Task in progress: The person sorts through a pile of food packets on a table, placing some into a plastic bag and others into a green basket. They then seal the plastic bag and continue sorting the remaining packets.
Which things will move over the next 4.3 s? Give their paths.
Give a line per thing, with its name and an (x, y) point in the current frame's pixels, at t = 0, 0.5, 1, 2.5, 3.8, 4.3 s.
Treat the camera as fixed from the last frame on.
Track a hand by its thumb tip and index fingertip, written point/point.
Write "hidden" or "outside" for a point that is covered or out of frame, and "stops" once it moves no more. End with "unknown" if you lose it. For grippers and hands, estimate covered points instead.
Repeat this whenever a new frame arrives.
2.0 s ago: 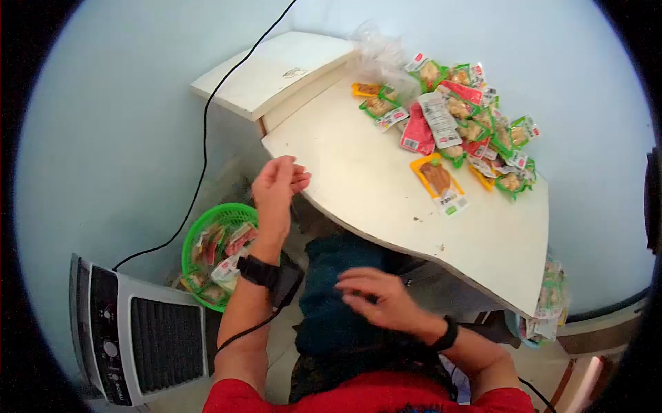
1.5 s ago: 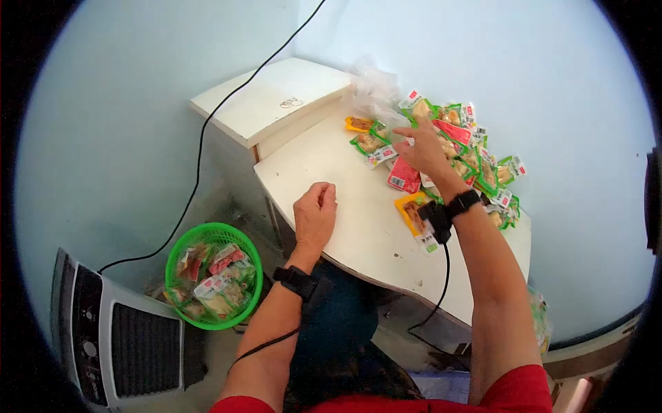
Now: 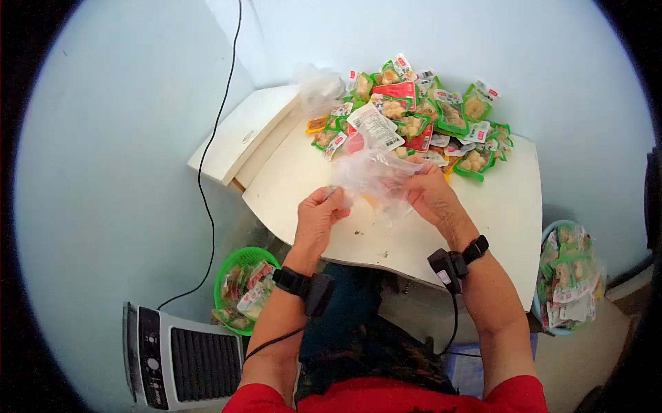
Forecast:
clear zip bag with red seal line: (376, 178) (399, 146) (405, 158) (372, 187) (344, 209) (326, 216)
thin clear plastic bag: (350, 181) (314, 163) (305, 124) (295, 133) stops
left hand: (339, 191)/(341, 189) (289, 171)/(288, 170) (300, 148)/(295, 140) (308, 210)/(314, 198) (284, 201)/(288, 207) (283, 193)/(279, 191)
right hand: (401, 181)/(393, 158) (442, 157)/(446, 144) (433, 162)/(435, 148) (412, 161)/(408, 154) (390, 184)/(392, 189) (368, 203)/(371, 210)

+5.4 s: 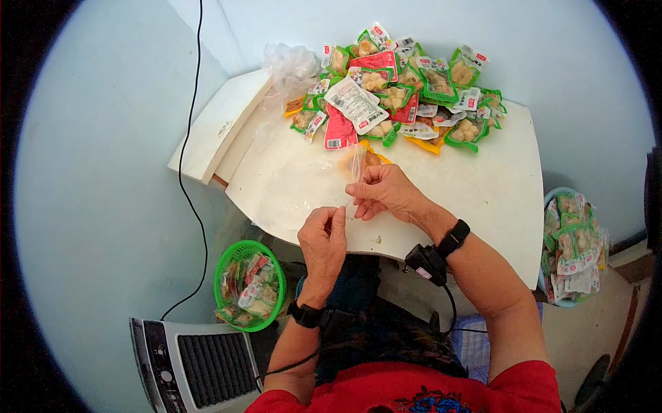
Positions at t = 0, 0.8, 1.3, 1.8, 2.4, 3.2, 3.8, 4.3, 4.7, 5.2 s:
clear zip bag with red seal line: (308, 191) (306, 191) (302, 190) (300, 184) (297, 189) (283, 166) (271, 169) (268, 165) (273, 170) (274, 178)
purple and white snack packet: hidden hidden hidden hidden hidden hidden hidden hidden (393, 122) (355, 204)
left hand: (340, 211)/(339, 217) (318, 206)/(316, 207) (311, 202)/(308, 201) (334, 221)/(336, 205) (309, 217)/(292, 177) (300, 198)/(289, 163) (303, 195)/(289, 164) (306, 199)/(293, 163) (305, 198)/(288, 166) (306, 207)/(289, 168)
right hand: (348, 188)/(360, 193) (352, 195)/(355, 197) (344, 193)/(347, 186) (350, 210)/(328, 178) (348, 221)/(341, 216) (365, 171)/(362, 170) (335, 118)/(358, 105) (328, 89)/(350, 84) (413, 108)/(417, 102) (411, 177)/(403, 165)

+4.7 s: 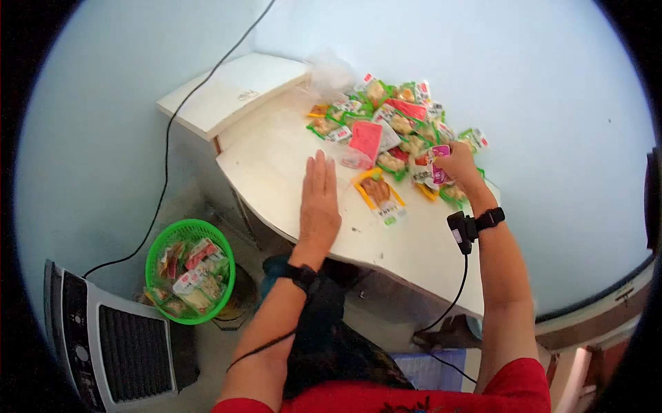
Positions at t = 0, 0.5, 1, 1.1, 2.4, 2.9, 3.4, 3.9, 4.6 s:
clear zip bag with red seal line: (308, 158) (310, 166) (304, 160) (303, 161) (300, 168) (301, 170) (294, 168) (286, 159) (298, 168)
purple and white snack packet: (431, 165) (419, 213) (349, 189) (327, 179) (278, 182) (278, 182) (278, 182) (278, 182) hidden
orange-edged snack packet: (380, 195) (380, 195) (380, 195) (380, 195) (372, 191) (389, 195) (359, 197) (287, 167) (274, 177)
right hand: (434, 160)/(436, 156) (437, 209)/(431, 199) (357, 188)/(352, 178) (340, 177)/(331, 168) (369, 186)/(371, 182) (396, 209)/(409, 201) (369, 199)/(371, 186) (321, 173)/(310, 167) (308, 183)/(304, 174)

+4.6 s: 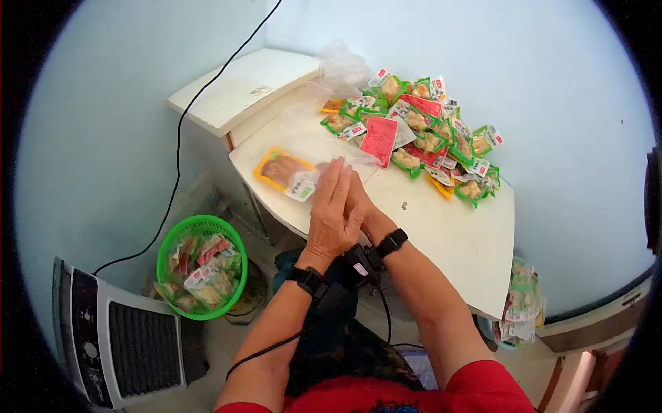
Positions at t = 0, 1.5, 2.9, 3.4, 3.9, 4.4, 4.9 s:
clear zip bag with red seal line: (313, 165) (314, 170) (309, 165) (311, 157) (308, 157) (322, 161) (327, 166)
green-edged snack packet: (408, 161) (409, 207) (379, 193) (337, 156) (318, 150) stops
left hand: (364, 203)/(347, 165) (355, 199)/(348, 168) (343, 203)/(352, 167) (343, 202)/(355, 165) (347, 199)/(355, 165) (341, 205)/(355, 166) (339, 208)/(355, 167)
right hand: (323, 180)/(319, 171) (417, 201)/(427, 197) (396, 194)/(388, 184) (357, 162)/(349, 154) (343, 153)/(338, 151) (342, 166)/(338, 164) (473, 195)/(471, 191)

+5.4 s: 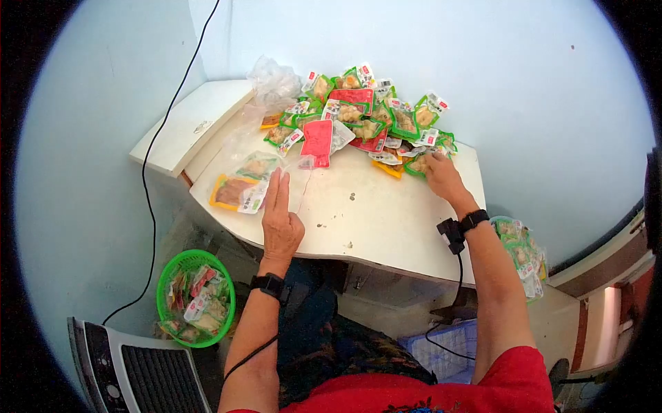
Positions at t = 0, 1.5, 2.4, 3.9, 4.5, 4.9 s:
clear zip bag with red seal line: (261, 180) (246, 183) (241, 178) (262, 187) (265, 214) (256, 251)
purple and white snack packet: hidden hidden hidden (257, 201) (252, 230) (266, 307)
orange-edged snack packet: (239, 194) (239, 194) (239, 194) (238, 194) (243, 207) (260, 285)
green-edged snack packet: (261, 166) (261, 166) (261, 166) (255, 161) (278, 182) hidden
green-edged snack packet: (422, 164) (398, 193) (270, 169) (258, 166) (276, 193) (292, 282)
left hand: (283, 214)/(286, 173) (285, 211)/(283, 175) (285, 212)/(282, 172) (278, 244)/(276, 239) (244, 272)/(243, 263) (205, 296)/(204, 288)
right hand: (428, 168)/(426, 162) (410, 200)/(416, 191) (289, 171)/(282, 170) (318, 167)/(314, 163) (329, 213)/(318, 205) (327, 218)/(329, 213)

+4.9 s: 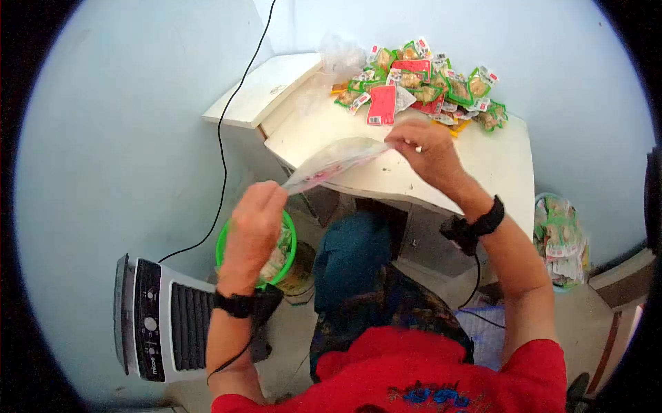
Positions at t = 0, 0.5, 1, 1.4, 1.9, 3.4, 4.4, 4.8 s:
clear zip bag with red seal line: (333, 164) (352, 306) (360, 301) (365, 319) (349, 310) (368, 323) (386, 334) (359, 340)
purple and white snack packet: (334, 220) (349, 330) (353, 316) hidden hidden hidden hidden hidden
orange-edged snack packet: (328, 210) (349, 318) (346, 305) (344, 311) (342, 317) hidden hidden hidden
green-edged snack packet: (360, 195) (378, 320) hidden hidden hidden hidden hidden hidden
left hand: (281, 205)/(282, 195) (261, 316)/(259, 311) (276, 311)/(275, 306) (268, 337)/(263, 332) (264, 313)/(255, 299) (354, 319)/(349, 313) (363, 349)/(363, 344) (330, 353)/(325, 347)
right hand: (392, 143)/(394, 139) (404, 266)/(403, 263) (429, 269)/(427, 267) (437, 295)/(434, 289) (410, 285)/(413, 280) (387, 311)/(390, 307) (396, 338)/(394, 330) (392, 335)/(390, 330)

